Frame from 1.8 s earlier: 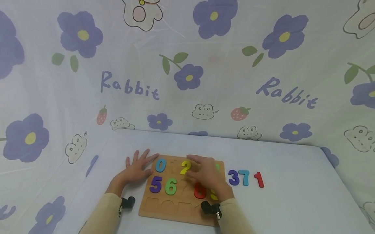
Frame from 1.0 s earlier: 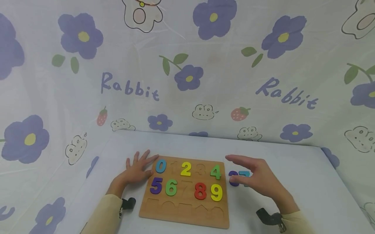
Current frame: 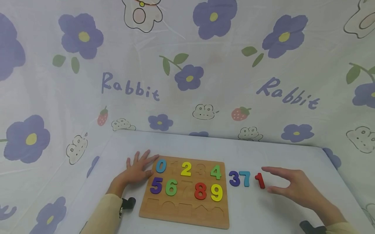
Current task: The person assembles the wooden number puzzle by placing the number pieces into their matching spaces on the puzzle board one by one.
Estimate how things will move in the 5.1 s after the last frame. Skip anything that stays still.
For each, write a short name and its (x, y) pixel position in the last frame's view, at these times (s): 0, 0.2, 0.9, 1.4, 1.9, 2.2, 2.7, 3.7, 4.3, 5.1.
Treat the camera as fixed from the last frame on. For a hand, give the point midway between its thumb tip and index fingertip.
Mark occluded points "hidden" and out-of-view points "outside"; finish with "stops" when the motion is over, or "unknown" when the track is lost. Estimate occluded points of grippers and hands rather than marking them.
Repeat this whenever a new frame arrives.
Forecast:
red number 1 piece: (261, 180) (261, 180) (260, 180) (261, 180) (253, 177) (240, 173) (212, 163) (180, 160) (175, 166) (174, 167)
right hand: (260, 174) (259, 174) (255, 174) (255, 173) (250, 170) (238, 166) (212, 157) (182, 156) (177, 161) (178, 158)

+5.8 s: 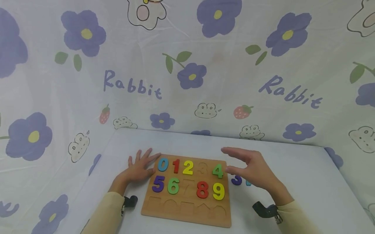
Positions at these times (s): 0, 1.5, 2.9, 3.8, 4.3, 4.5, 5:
blue number 7 piece: (248, 183) (248, 177) (250, 178) (217, 172) (200, 177) (196, 180) (190, 185)
right hand: (222, 156) (246, 170) (246, 171) (216, 166) (200, 172) (197, 174) (191, 179)

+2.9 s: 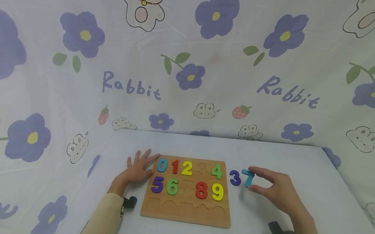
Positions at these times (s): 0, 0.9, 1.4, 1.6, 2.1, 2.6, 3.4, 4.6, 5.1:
blue number 7 piece: (248, 177) (216, 172) (199, 177) (195, 180) (190, 185) (187, 187) stops
right hand: (245, 171) (215, 166) (199, 172) (196, 174) (190, 179) (187, 181) (208, 164) (240, 169) (236, 172)

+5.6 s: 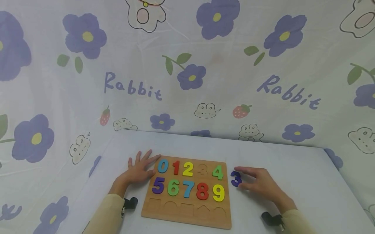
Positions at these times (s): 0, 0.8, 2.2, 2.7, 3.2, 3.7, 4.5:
purple number 3 piece: (236, 179) (236, 178) (214, 162) (205, 168) stops
right hand: (235, 172) (234, 172) (213, 158) (205, 162) stops

